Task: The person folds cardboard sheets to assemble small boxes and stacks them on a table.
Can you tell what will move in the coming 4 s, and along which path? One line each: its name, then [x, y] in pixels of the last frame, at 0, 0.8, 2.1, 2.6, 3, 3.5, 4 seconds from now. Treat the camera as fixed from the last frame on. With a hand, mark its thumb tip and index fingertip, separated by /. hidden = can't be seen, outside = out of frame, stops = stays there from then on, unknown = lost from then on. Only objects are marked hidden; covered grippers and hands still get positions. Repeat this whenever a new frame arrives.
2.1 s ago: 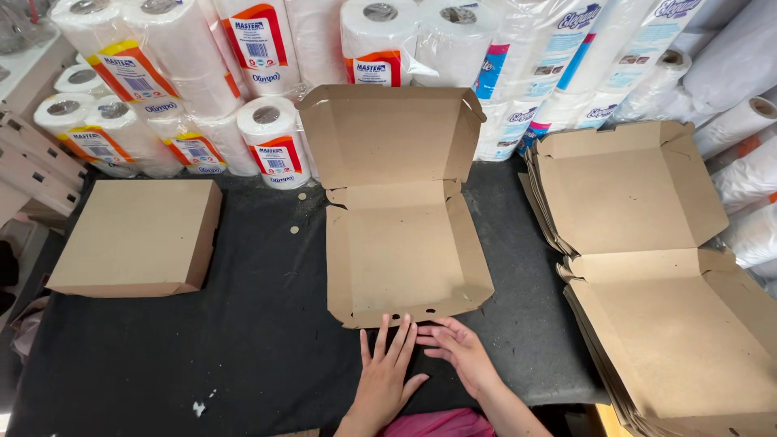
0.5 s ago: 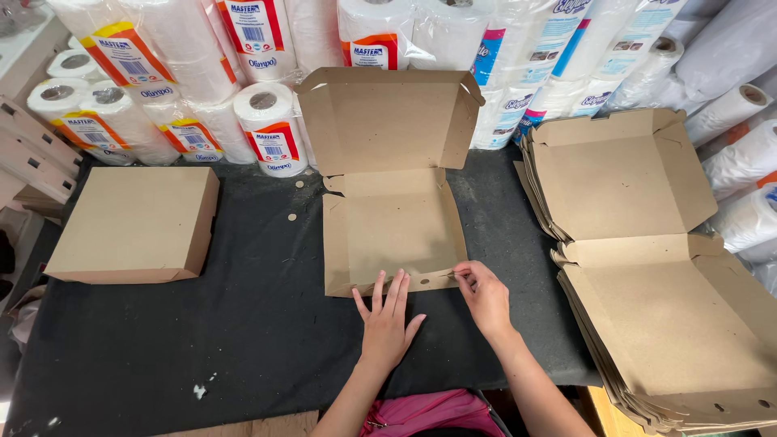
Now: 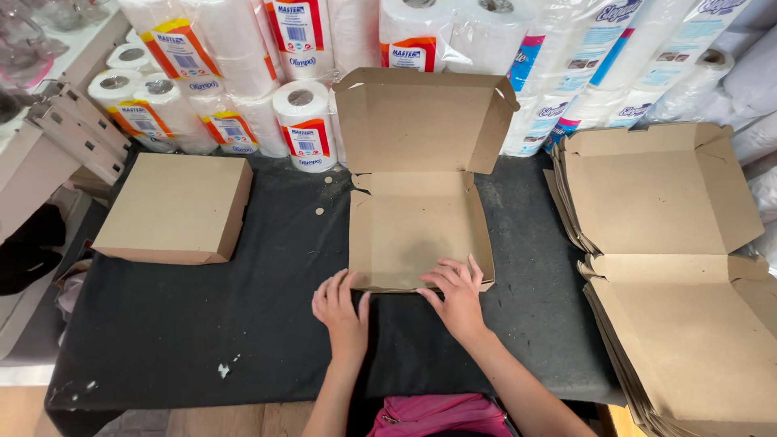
brown cardboard folding box: [419, 188] [420, 187] [418, 215] [460, 213] [473, 227] stops
left hand: [366, 293]/[354, 275] [374, 286]/[372, 289] [363, 293]/[353, 278] [372, 291]/[385, 265] [401, 282]/[393, 260] [402, 284]/[392, 259] [422, 277]/[419, 276]
right hand: [417, 290]/[421, 281] [413, 278]/[417, 281] [467, 230]/[507, 208] [537, 267]/[527, 267] [501, 278]/[506, 277] [475, 281]/[481, 272] [474, 274]/[479, 272]

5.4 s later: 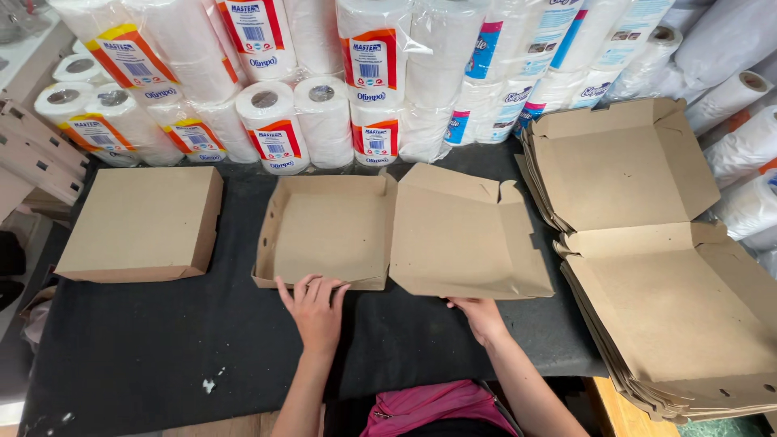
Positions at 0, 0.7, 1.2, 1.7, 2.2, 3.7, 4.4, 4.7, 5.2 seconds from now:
brown cardboard folding box: [395, 233] [355, 246] [353, 247] [351, 247] [348, 247] [395, 162] [301, 192] [361, 218] [378, 228]
left hand: [350, 282]/[339, 286] [401, 295]/[398, 273] [397, 282]/[398, 279] [397, 287]/[398, 286] [392, 286]/[395, 286] [218, 84]/[305, 63] [160, 337]/[212, 249] [246, 326]/[292, 268] [369, 305]/[369, 289]
right hand: [447, 297]/[452, 283] [501, 282]/[504, 273] [492, 277]/[494, 275] [472, 282]/[474, 283] [473, 278]/[474, 278] [491, 271]/[491, 246] [392, 300]/[386, 287] [442, 277]/[439, 273] [454, 271]/[468, 273]

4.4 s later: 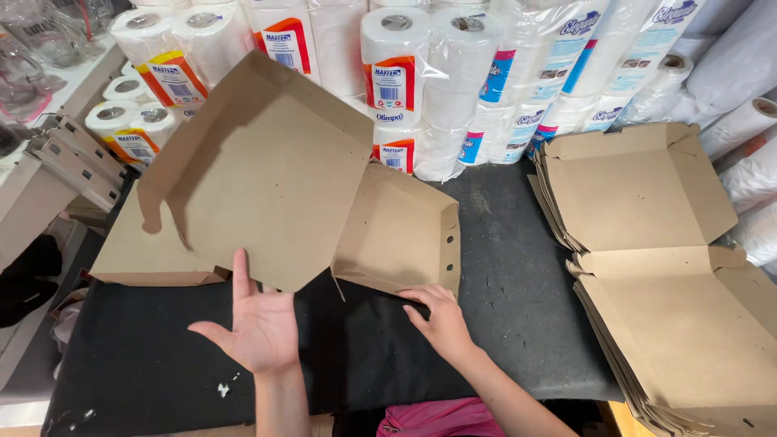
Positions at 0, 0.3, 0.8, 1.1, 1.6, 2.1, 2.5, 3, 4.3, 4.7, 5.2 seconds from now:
brown cardboard folding box: [322, 200] [377, 227] [392, 238] [392, 239] [400, 241] [410, 243] [441, 245] [432, 240] [432, 242] [423, 249] [431, 218]
left hand: [190, 327]/[240, 249] [265, 325]/[310, 273] [382, 312]/[382, 296] [391, 291]/[390, 277] [412, 277]/[406, 281] [424, 302]/[421, 279] [330, 331]/[340, 313] [310, 307]/[311, 306] [329, 300]/[326, 303] [321, 270]/[284, 276] [394, 199]/[372, 145]
right hand: [405, 307]/[399, 294] [453, 288]/[450, 284] [466, 283]/[479, 285] [471, 282]/[483, 279] [471, 283]/[483, 275] [487, 284]/[500, 278] [493, 298]/[492, 293] [424, 293]/[421, 292] [422, 287]/[421, 289] [398, 305]/[394, 296] [522, 277]/[541, 259]

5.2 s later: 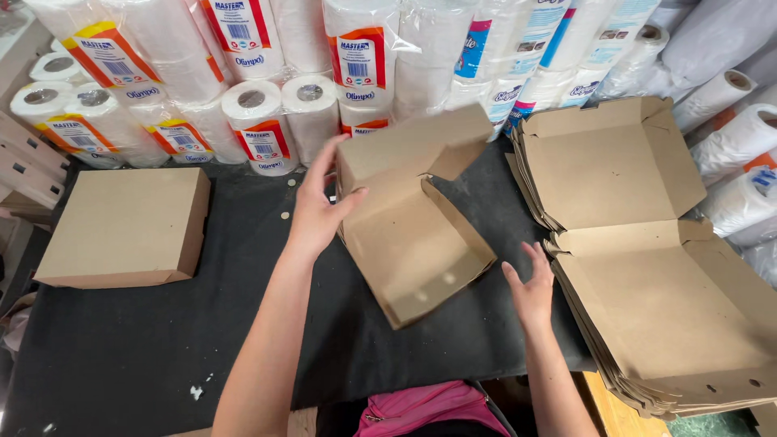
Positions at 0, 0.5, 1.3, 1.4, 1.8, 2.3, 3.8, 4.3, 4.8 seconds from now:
brown cardboard folding box: [410, 212] [412, 237] [407, 239] [406, 239] [372, 245] [106, 394] [218, 292] stops
left hand: [370, 190]/[344, 132] [360, 302]/[356, 259] [359, 295]/[357, 278] [360, 300]/[361, 283] [331, 312]/[319, 285] outside [145, 406]/[86, 434] [499, 284]/[488, 259] [616, 388]/[648, 372]
right hand: [505, 264]/[523, 245] [498, 266]/[479, 253] [484, 271]/[475, 260] [480, 273]/[473, 262] [453, 270]/[453, 265] [275, 294]/[266, 285] [288, 298]/[269, 273] [617, 345]/[610, 332] outside

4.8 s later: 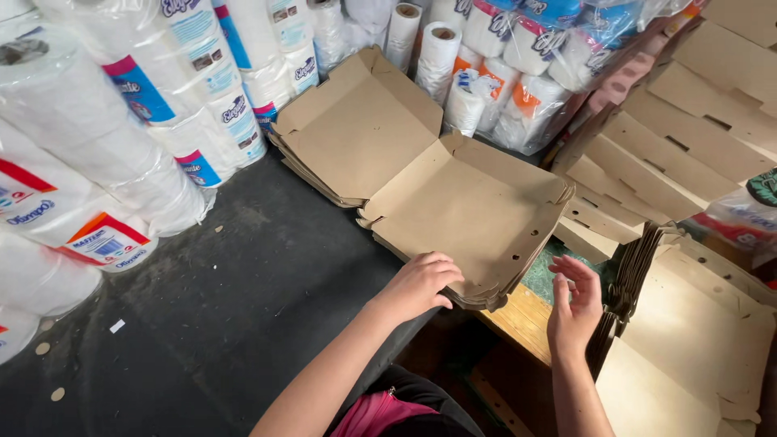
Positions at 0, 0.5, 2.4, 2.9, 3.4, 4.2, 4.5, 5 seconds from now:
brown cardboard folding box: [413, 180] [419, 178] [469, 208] [327, 219] [145, 271] [125, 281] [123, 287] [138, 288]
left hand: [450, 307]/[461, 279] [463, 254]/[459, 253] [283, 228]/[298, 216] [110, 210]/[132, 170] outside outside [157, 345]/[152, 330] [311, 401]/[287, 368]
right hand: [560, 276]/[564, 260] [573, 269]/[579, 255] unknown

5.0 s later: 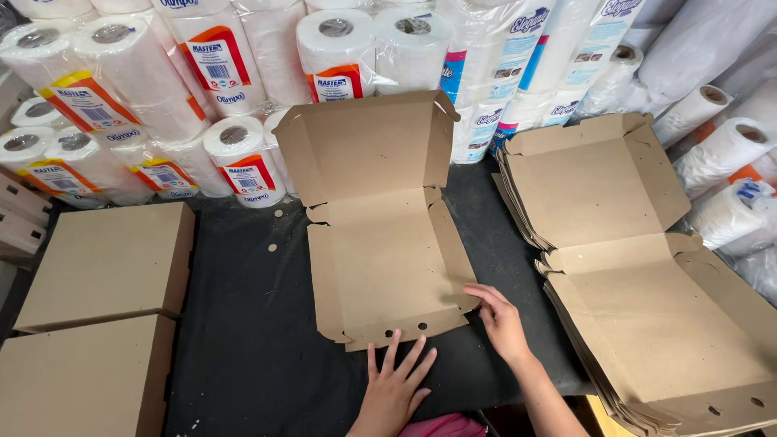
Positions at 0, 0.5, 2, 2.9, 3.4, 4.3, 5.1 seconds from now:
brown cardboard folding box: [379, 218] [375, 216] [371, 212] [370, 211] [375, 211] [433, 226] [436, 241]
left hand: [431, 392]/[436, 351] [422, 346]/[415, 312] [326, 339]/[322, 327] [349, 324]/[348, 325] [420, 323]/[434, 317] [370, 337]/[379, 328] [364, 314]/[359, 308]
right hand: [488, 311]/[464, 293] [485, 310]/[479, 309] [366, 335]/[370, 316] [369, 318]/[368, 319] [456, 272]/[464, 251] [516, 259]/[514, 249] [446, 281]/[451, 280]

